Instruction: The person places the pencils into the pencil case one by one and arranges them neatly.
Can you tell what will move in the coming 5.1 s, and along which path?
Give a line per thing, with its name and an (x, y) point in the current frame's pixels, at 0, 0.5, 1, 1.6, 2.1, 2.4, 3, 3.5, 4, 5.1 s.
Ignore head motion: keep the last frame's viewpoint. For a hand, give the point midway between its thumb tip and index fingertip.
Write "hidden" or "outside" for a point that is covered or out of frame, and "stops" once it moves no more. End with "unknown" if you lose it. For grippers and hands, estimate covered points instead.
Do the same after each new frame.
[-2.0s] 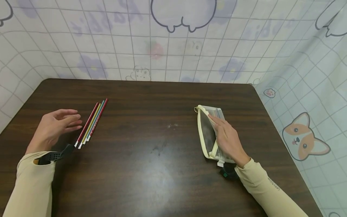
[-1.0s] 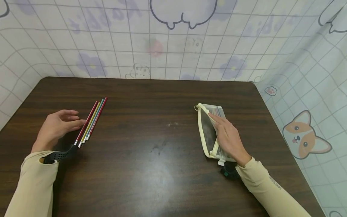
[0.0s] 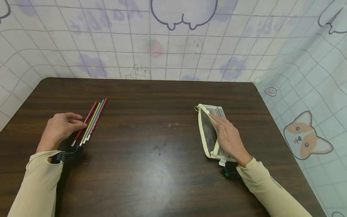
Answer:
red striped pencil: (85, 124) (84, 122) (81, 120) (88, 116) (101, 111) (112, 111) (139, 115) (162, 118) (183, 128) (203, 132)
left hand: (87, 122) (87, 123) (85, 120) (92, 115) (105, 111) (114, 111) (140, 113) (160, 117) (182, 126) (201, 129)

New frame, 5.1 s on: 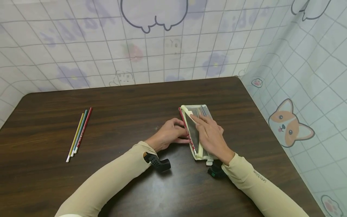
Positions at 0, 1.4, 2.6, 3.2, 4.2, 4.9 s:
left hand: (187, 129) (142, 124) (64, 117) (66, 125) (81, 128) (81, 131)
right hand: (193, 119) (187, 125) (186, 122) unknown

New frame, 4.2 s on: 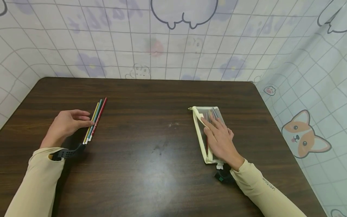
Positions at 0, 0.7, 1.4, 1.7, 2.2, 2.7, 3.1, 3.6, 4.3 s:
yellow pencil: (91, 123) (91, 125) (85, 125) (86, 124) (98, 119) (115, 115) (128, 117) (149, 122) (179, 129)
left hand: (96, 119) (96, 122) (91, 118) (92, 116) (104, 112) (117, 108) (130, 110) (151, 114) (178, 121)

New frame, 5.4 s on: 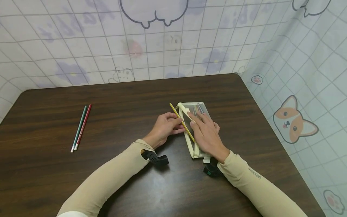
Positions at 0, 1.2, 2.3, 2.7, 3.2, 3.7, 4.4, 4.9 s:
left hand: (181, 118) (188, 124) (135, 106) (112, 106) (88, 106) (76, 109) (81, 115) (83, 121)

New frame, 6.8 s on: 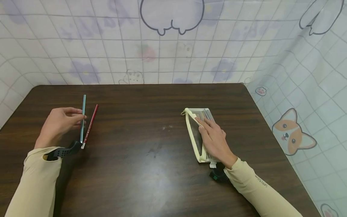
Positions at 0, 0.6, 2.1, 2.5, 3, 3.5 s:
teal pencil: (83, 119) (98, 118) (152, 124) (162, 125) (173, 126) (184, 128)
left hand: (89, 114) (103, 111) (152, 118) (160, 120) (171, 121) (181, 122)

